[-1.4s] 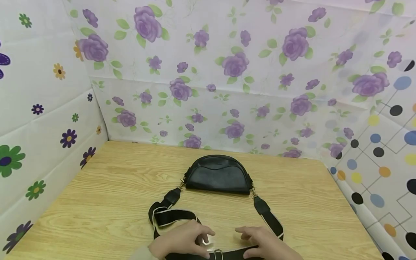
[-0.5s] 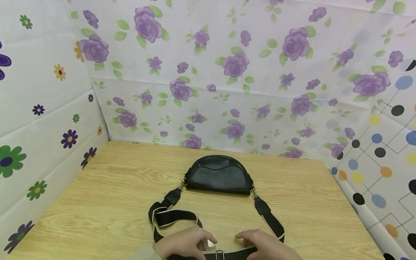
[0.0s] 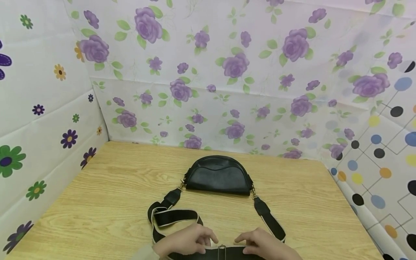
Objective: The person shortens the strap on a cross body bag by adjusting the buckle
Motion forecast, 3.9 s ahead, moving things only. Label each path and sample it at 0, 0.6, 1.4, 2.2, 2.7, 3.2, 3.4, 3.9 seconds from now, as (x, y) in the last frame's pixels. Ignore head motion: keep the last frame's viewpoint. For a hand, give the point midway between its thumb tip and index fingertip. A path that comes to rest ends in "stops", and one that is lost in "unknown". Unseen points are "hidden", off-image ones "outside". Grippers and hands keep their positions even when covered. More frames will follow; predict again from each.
left hand: (208, 245) (206, 237) (219, 232) (221, 226) (221, 223) (222, 222) stops
right hand: (235, 244) (240, 239) (235, 229) (232, 221) (231, 220) (232, 218) stops

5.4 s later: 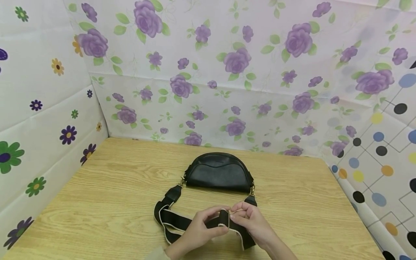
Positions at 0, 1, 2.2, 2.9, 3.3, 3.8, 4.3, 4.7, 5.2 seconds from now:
left hand: (226, 214) (224, 211) (224, 208) (226, 209) (223, 206) (223, 204) (226, 208) (227, 209) (224, 206)

